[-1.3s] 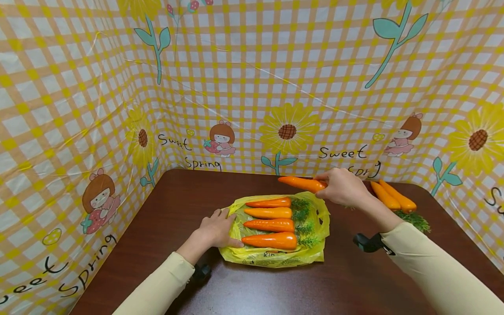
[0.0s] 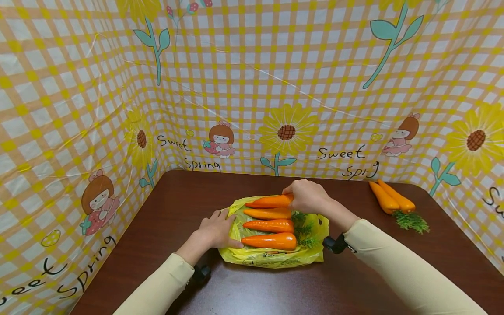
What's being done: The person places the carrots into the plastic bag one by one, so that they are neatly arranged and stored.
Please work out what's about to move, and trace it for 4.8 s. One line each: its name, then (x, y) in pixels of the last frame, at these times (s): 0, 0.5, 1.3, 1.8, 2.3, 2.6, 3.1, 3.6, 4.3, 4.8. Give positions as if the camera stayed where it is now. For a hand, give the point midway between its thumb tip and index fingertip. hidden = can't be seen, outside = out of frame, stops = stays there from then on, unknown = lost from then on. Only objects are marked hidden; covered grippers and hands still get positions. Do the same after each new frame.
right hand: (298, 200) (293, 202) (293, 201) (290, 200) (295, 197) (305, 189) (327, 179) (346, 177) (372, 179) (388, 185)

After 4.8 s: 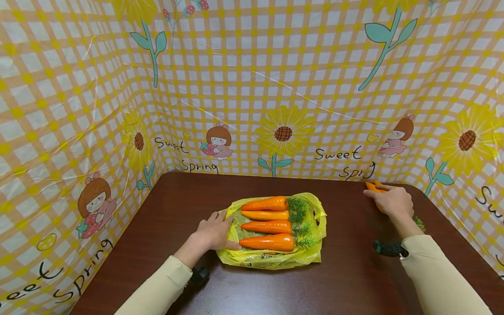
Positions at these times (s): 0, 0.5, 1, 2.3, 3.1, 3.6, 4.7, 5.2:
light orange carrot: (375, 191) (375, 191) (379, 197) (377, 198) (373, 193) (366, 186) (339, 178) (321, 182)
right hand: (384, 185) (391, 192) (397, 202) (395, 204) (390, 201) (383, 196) (359, 184) (343, 185)

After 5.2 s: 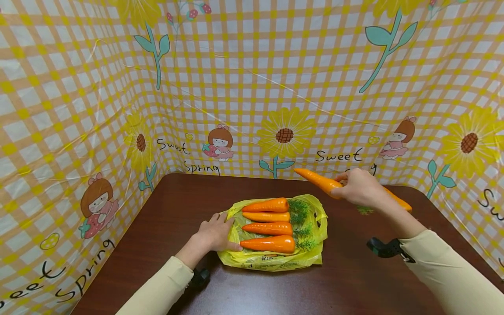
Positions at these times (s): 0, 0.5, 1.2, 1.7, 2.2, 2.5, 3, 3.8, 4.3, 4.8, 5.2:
light orange carrot: (322, 183) (304, 190) (286, 204) (277, 211) (273, 215) stops
right hand: (344, 187) (329, 193) (313, 203) (305, 209) (299, 213) (297, 214) (295, 214) (297, 210) (313, 200) (332, 189) (348, 182)

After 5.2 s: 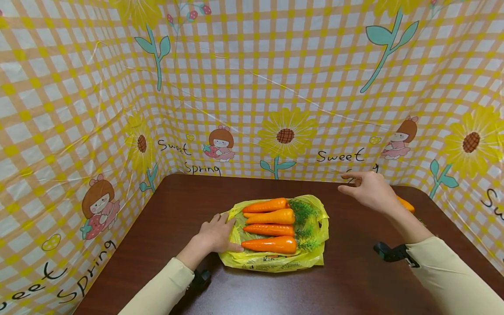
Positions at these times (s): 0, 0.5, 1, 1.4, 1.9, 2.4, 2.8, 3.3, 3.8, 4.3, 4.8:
light orange carrot: (404, 204) (404, 204) (404, 204) (404, 204) (392, 200) (392, 199) (392, 200) (394, 200) (394, 200) (392, 199) (387, 195)
right hand: (349, 182) (367, 177) (385, 180) (394, 185) (404, 195) (411, 206) (416, 207) (416, 210) (415, 210) (415, 208) (408, 206)

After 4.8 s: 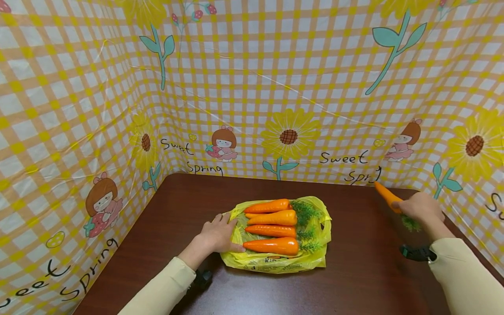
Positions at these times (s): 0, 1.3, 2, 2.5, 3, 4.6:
light orange carrot: (391, 198) (373, 186) (360, 182) (349, 182) (335, 185) (287, 217)
right hand: (411, 209) (391, 196) (382, 189) (372, 188) (359, 190) (317, 216)

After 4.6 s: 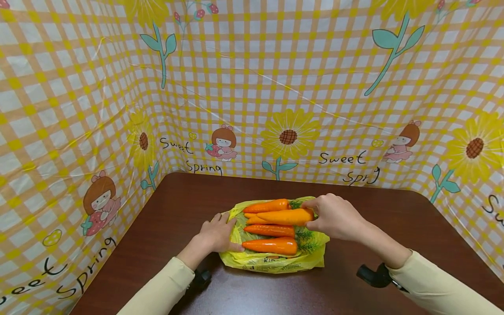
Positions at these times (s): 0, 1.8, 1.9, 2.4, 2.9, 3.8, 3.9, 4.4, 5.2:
light orange carrot: (287, 217) (273, 231) (273, 231) (272, 231) (264, 232) (264, 232) (264, 232) (264, 232) (260, 232)
right hand: (317, 216) (299, 228) (299, 229) (300, 225) (314, 216) (320, 214) (315, 216) (296, 220) (282, 235)

